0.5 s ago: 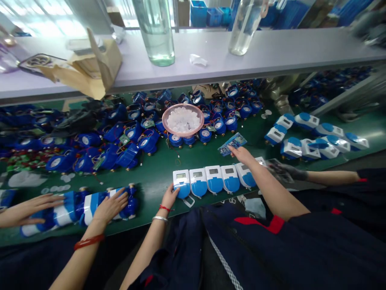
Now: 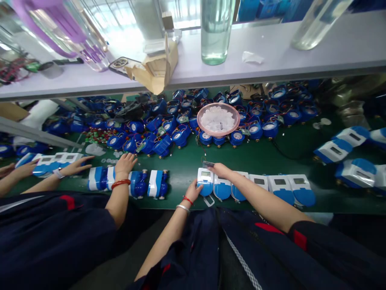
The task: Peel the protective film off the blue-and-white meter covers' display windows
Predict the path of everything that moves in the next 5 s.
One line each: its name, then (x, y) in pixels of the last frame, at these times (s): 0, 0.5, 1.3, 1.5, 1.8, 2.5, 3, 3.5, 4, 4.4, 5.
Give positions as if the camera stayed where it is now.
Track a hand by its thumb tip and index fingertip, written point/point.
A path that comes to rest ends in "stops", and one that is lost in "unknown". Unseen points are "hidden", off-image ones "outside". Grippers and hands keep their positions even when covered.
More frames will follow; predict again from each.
blue card: (209, 165) (208, 169) (209, 168) (207, 168) (208, 167) (208, 170) (212, 170) (205, 165) (206, 168) (211, 161) (224, 171)
left hand: (189, 177)/(189, 177) (202, 185)/(200, 178) (203, 185)/(200, 179) (202, 185)/(200, 179) (202, 186)/(200, 179) (203, 186)/(200, 180) (204, 189)/(201, 181) (201, 188)/(199, 181) stops
right hand: (210, 167)/(207, 167) (208, 172)/(204, 169) (208, 170)/(204, 169) (208, 170)/(205, 168) (208, 169)/(206, 168) (208, 171)/(205, 170) (208, 172)/(205, 171) (207, 164)/(204, 164) (208, 169)/(206, 170) (213, 164)/(209, 163) (224, 173)/(221, 171)

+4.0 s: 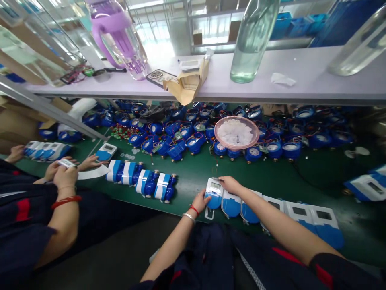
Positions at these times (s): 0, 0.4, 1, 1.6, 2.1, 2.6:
blue card: (218, 180) (224, 174) (236, 187) (255, 183) (260, 191) (280, 197)
right hand: (220, 182)/(217, 182) (226, 177)/(222, 175) (237, 189)/(233, 186) (255, 187)/(249, 184) (260, 192)/(255, 189) (281, 201)/(275, 198)

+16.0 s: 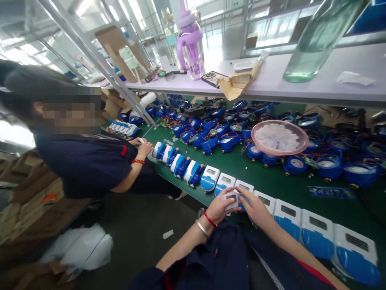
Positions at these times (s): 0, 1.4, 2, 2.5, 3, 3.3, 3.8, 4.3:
stack of white window panels: (232, 200) (210, 176) (222, 173) (224, 173) (205, 164) (197, 160) stops
white-framed window panel: hidden hidden hidden (227, 175) (209, 173) (209, 168) stops
right hand: (240, 199)/(233, 188) (217, 184)/(213, 168) (230, 175)/(229, 176) (232, 180)/(230, 180) (217, 175)/(217, 176) (213, 171)/(213, 173) stops

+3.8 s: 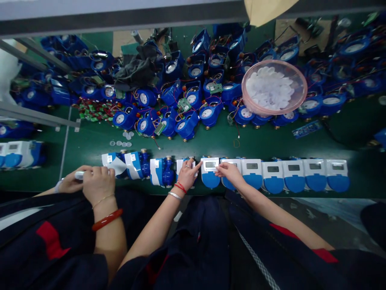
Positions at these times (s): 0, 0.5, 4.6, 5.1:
stack of white window panels: (192, 164) (192, 164) hidden (215, 165)
right hand: (216, 168)/(218, 169) (216, 168)/(217, 169) (247, 177)/(248, 179) (241, 170)/(242, 172)

